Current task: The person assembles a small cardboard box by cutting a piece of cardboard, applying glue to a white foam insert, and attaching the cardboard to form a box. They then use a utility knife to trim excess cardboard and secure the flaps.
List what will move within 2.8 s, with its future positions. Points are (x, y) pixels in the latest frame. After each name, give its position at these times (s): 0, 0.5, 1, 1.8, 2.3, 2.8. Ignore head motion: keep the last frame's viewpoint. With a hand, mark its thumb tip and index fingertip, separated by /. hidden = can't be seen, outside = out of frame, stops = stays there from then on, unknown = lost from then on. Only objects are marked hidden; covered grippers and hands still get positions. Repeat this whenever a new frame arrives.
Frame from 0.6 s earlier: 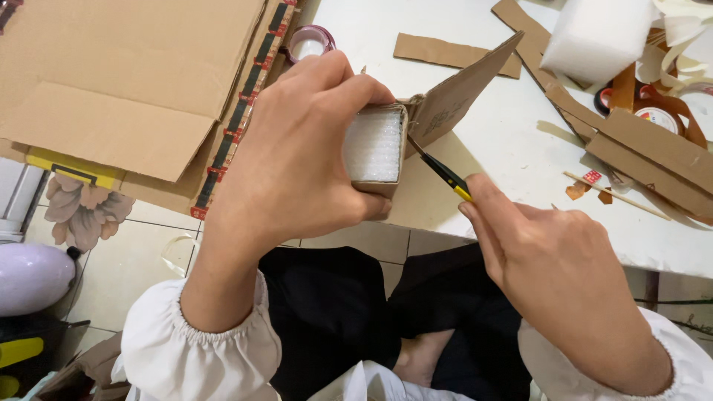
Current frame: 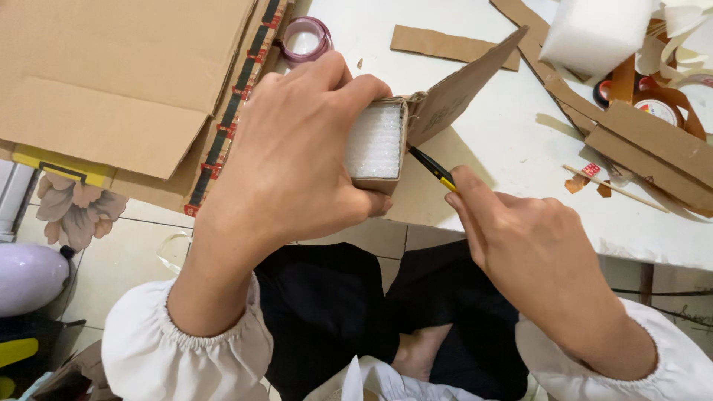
small cardboard box with white foam insert: (377, 144) (381, 143) (381, 146) (390, 150) (392, 156) (369, 157)
black and yellow utility knife: (437, 170) (436, 177) (438, 190) (426, 187) (431, 188) (437, 189)
left hand: (382, 201)/(382, 107) (388, 205)/(381, 117) (394, 206)/(379, 116) (394, 203)/(385, 121) (372, 205)/(376, 134) (398, 223)/(382, 118)
right hand: (454, 209)/(470, 201) (451, 215)/(461, 198) (455, 229)/(467, 210) (444, 218)/(443, 198) (438, 220)/(431, 188) (446, 220)/(453, 203)

